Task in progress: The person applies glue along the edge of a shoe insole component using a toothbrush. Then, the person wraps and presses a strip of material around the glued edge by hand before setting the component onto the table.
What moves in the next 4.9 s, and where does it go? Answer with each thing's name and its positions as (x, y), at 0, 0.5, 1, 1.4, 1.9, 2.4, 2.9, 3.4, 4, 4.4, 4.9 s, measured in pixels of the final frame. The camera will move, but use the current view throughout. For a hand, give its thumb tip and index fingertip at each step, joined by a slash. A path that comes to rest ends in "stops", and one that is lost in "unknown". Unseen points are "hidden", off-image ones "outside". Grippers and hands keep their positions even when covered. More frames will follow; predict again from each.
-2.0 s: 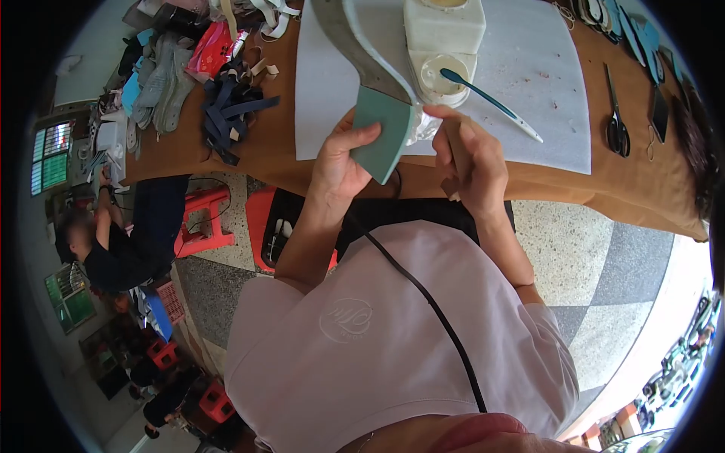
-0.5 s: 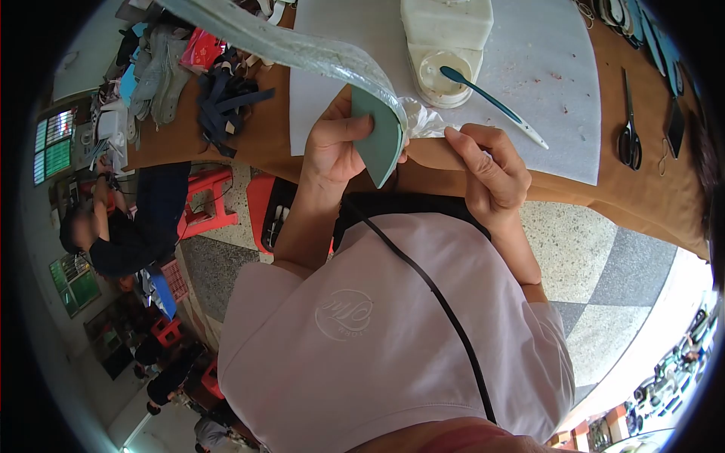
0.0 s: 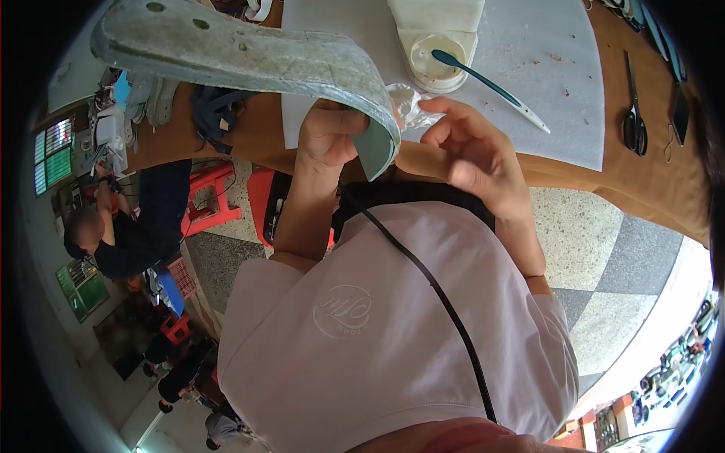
grey insole with teal toe: (306, 66) (283, 58) (272, 63) (261, 64) (284, 55) (364, 140) (384, 140) (430, 153) (467, 169) stops
tan strip of material: (424, 161) (502, 151) (521, 173) (531, 172) (527, 174) (523, 161) (530, 174) (533, 174) (523, 155) (504, 164) (486, 152)
left hand: (359, 108)/(367, 89) (319, 105)/(344, 79) (295, 107)/(307, 84) (281, 111)/(287, 85) (294, 118)/(298, 86) (306, 137)/(306, 119) (326, 134)/(323, 122) (378, 139)/(379, 127) (418, 151)/(426, 142) (420, 149)/(432, 140) (414, 151)/(425, 138)
right hand: (444, 163)/(437, 107) (505, 146)/(504, 131) (539, 175)/(548, 177) (532, 168)/(544, 168) (528, 176)/(531, 165) (523, 168)/(532, 167) (540, 156)/(516, 154) (552, 151)/(512, 146) (527, 153)/(520, 145) (515, 164)/(516, 146) (495, 151)/(502, 141)

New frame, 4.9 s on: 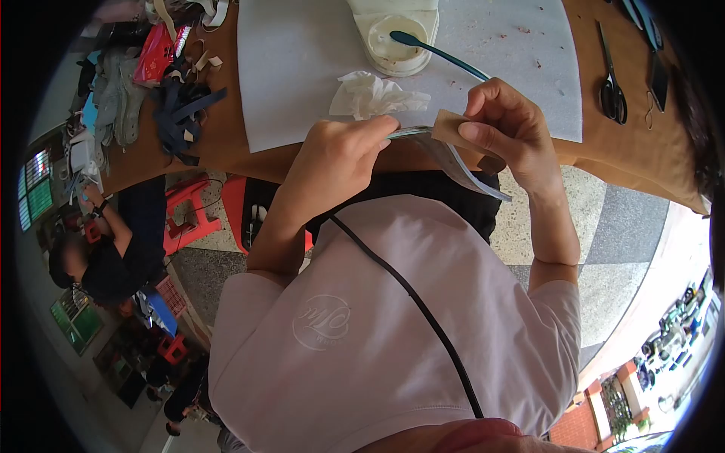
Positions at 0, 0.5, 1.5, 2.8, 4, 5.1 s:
grey insole with teal toe: (439, 153) (442, 153) (448, 147) (440, 137) (444, 156) (425, 153)
tan strip of material: (458, 131) (451, 134) (454, 122) hidden (438, 138) (430, 140)
left hand: (381, 139)/(392, 124) (386, 137)/(396, 124) (392, 135)/(402, 119) (436, 143)/(448, 86) (400, 145)/(421, 127) (405, 148)/(420, 129)
right hand: (467, 129)/(473, 118) (459, 127)/(449, 118) (450, 130)/(454, 116) (456, 141)/(464, 134) (468, 137)/(456, 136) (452, 151)/(458, 147)

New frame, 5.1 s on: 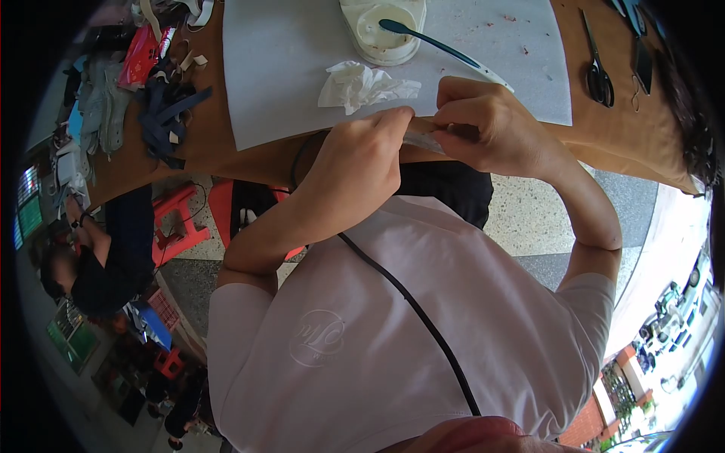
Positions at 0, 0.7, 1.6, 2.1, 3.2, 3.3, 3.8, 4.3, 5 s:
grey insole with teal toe: (417, 138) (370, 203) (406, 145) (405, 147) (423, 150) (425, 152) (422, 146) (423, 158) (419, 156)
tan strip of material: (421, 126) (429, 126) (428, 130) (427, 131) (423, 131) (423, 132) (419, 127) (445, 142) (442, 134)
left hand: (397, 134)/(411, 114) (407, 148)/(413, 139) (378, 145)/(389, 130) (379, 146)/(387, 130) (409, 152)/(411, 137) (412, 155)/(414, 144) (419, 145)/(412, 140) (403, 154)/(393, 162) (402, 156)/(399, 152)
right hand: (445, 135)/(451, 131) (444, 149)/(452, 141) (471, 123)/(471, 122) (465, 131)/(464, 126) (445, 151)/(449, 136) (446, 151)/(449, 139) (440, 140)/(443, 130) (491, 147)/(486, 115) (473, 117)/(478, 115)

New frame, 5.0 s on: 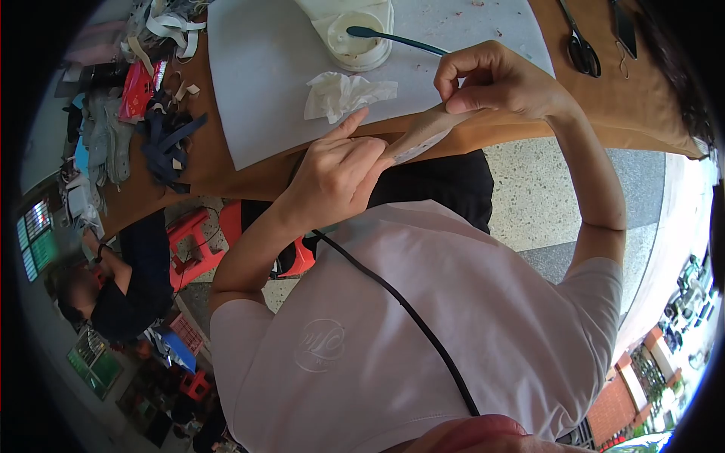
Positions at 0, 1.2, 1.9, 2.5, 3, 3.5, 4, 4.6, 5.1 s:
grey insole with teal toe: (402, 154) (382, 135) (364, 142) (353, 136) (360, 132) (376, 129) (388, 125) (402, 112) (418, 84)
tan strip of material: (421, 129) (374, 116) (383, 110) (346, 85) (344, 77) (366, 82) (373, 75) (396, 64) (409, 32)
left hand: (385, 157)/(382, 153) (368, 129)/(362, 95) (347, 119)/(357, 103) (322, 104)/(331, 95) (328, 97)/(334, 86) (332, 85)/(355, 54) (356, 79)/(385, 75) (372, 63)/(398, 63) (400, 74)/(409, 63)
right hand: (450, 107)/(454, 105) (404, 110)/(401, 102) (414, 94)/(405, 91) (392, 101)/(386, 96) (379, 105)/(377, 93) (387, 104)/(386, 95) (397, 99)/(395, 93) (416, 76)/(413, 80) (438, 32)/(434, 46)

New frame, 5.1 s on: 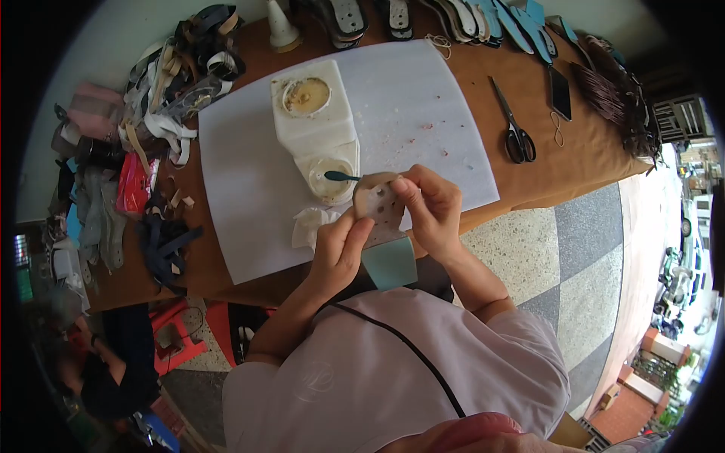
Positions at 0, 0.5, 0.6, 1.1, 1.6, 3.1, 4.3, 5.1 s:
grey insole with teal toe: (383, 224) (378, 222) (381, 223) (402, 208) (375, 220) outside (398, 3) (398, 3)
tan strip of material: (374, 180) (371, 127) (372, 123) (388, 115) (389, 153) hidden (401, 27) (401, 27)
left hand: (369, 219)/(374, 204) (361, 191)/(370, 201) (367, 193)/(376, 203) (381, 228)/(381, 222) (346, 229)/(344, 226) (210, 235)/(206, 225) (195, 217)/(196, 209) (191, 200)/(192, 195)
right hand: (396, 181)/(393, 189) (392, 182)/(389, 179) (398, 179)/(393, 177) (432, 165)/(422, 162) (434, 219)/(417, 175) (382, 10)/(414, 10) (523, 145)/(536, 137) (516, 144)/(524, 133)

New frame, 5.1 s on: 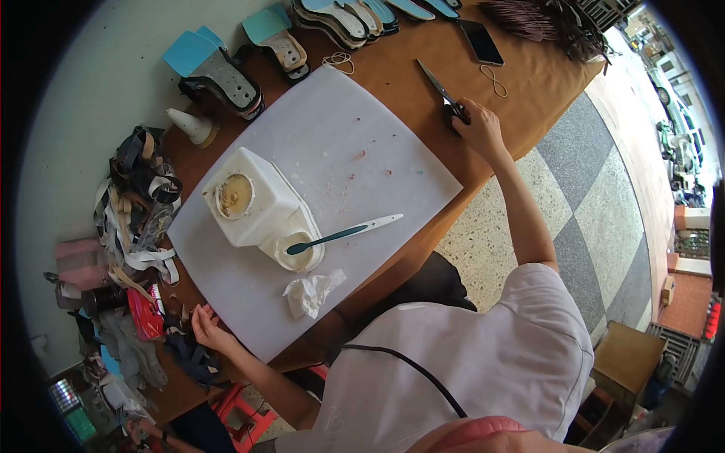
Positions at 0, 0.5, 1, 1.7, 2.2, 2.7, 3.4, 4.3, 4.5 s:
black scissors: (447, 99) (461, 97) (460, 98) (444, 86) stops
left hand: (198, 309)/(197, 304) (198, 309)/(196, 304) (197, 310)/(196, 304) (197, 309)/(196, 304) (195, 327)/(193, 321) (171, 417)/(165, 415) (144, 271)/(137, 222) (194, 333)/(210, 345) (189, 310)/(209, 329)
right hand: (457, 118)/(460, 103) (464, 117)/(471, 109) (465, 117)/(471, 110) (455, 108)/(459, 97) (451, 94)/(455, 83) stops

